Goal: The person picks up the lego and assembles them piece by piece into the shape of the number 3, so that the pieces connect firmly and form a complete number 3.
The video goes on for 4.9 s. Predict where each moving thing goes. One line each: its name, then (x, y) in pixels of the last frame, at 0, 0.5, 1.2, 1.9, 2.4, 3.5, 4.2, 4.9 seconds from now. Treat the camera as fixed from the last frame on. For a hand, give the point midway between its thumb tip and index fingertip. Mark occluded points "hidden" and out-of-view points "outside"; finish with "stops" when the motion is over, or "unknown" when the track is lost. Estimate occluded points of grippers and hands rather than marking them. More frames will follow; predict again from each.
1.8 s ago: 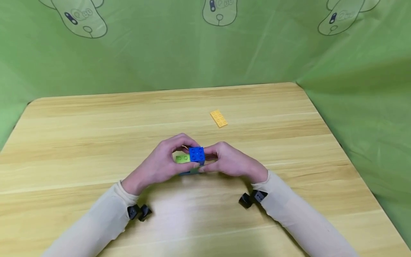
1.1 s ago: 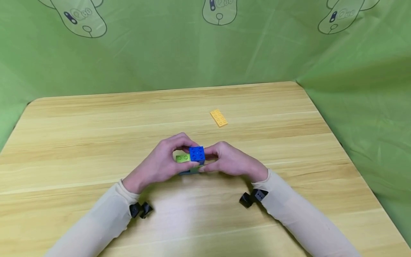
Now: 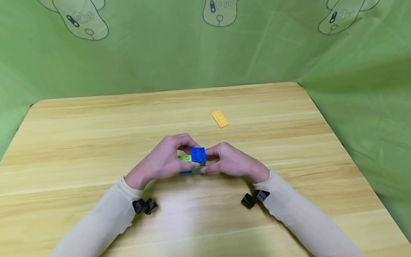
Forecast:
left hand: (210, 159) (209, 159) (209, 160) (209, 158) (198, 122) (221, 112) (228, 112) (228, 117)

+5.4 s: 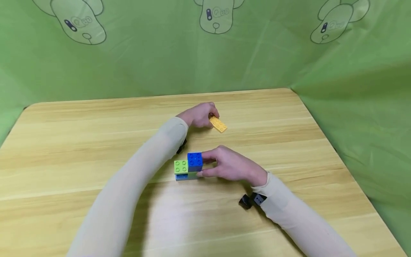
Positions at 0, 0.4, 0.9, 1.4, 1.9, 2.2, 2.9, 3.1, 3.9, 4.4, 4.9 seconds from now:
yellow flat lego plate: (218, 124) (220, 124) (219, 120) (212, 120) (207, 121) (203, 121) (193, 119) (190, 120) (175, 122) (168, 125) (157, 131)
left hand: (225, 122) (225, 124) (223, 121) (216, 120) (212, 122) (208, 123) (197, 121) (194, 122) (179, 125) (172, 128) (162, 134)

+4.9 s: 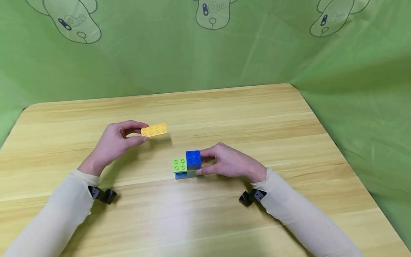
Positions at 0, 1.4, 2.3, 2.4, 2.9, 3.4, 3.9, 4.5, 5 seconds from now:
yellow flat lego plate: (154, 130) (156, 142) (170, 147) (172, 148) (180, 149) (185, 153) (186, 154) stops
left hand: (160, 133) (160, 144) (171, 150) (174, 150) (182, 150) (188, 155) (189, 156) stops

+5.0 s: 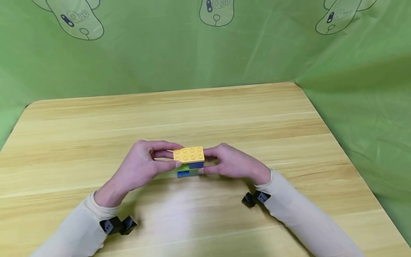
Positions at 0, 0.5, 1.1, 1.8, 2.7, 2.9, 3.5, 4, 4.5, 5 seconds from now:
yellow flat lego plate: (189, 155) (189, 154) (189, 154) (189, 154) (189, 155) (189, 155) (189, 155) (189, 154) (186, 138) (182, 125)
blue and green lego stack: (190, 168) (190, 168) (190, 168) (189, 168) (190, 168) (190, 168) (189, 168) (189, 168) (187, 161) (186, 152)
left hand: (192, 157) (192, 157) (192, 158) (192, 157) (188, 157) (187, 159) (190, 164) (189, 164) (186, 155) (183, 144)
right hand: (205, 165) (205, 162) (204, 154) (204, 157) (205, 157) (205, 157) (205, 156) (205, 156) (203, 140) (202, 124)

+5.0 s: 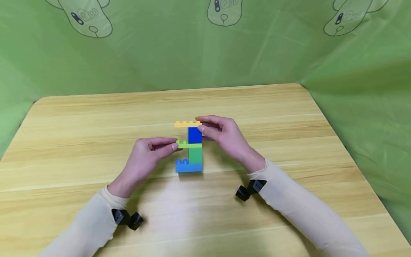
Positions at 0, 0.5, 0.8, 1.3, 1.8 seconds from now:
blue and green lego stack: (191, 151) (190, 143) stops

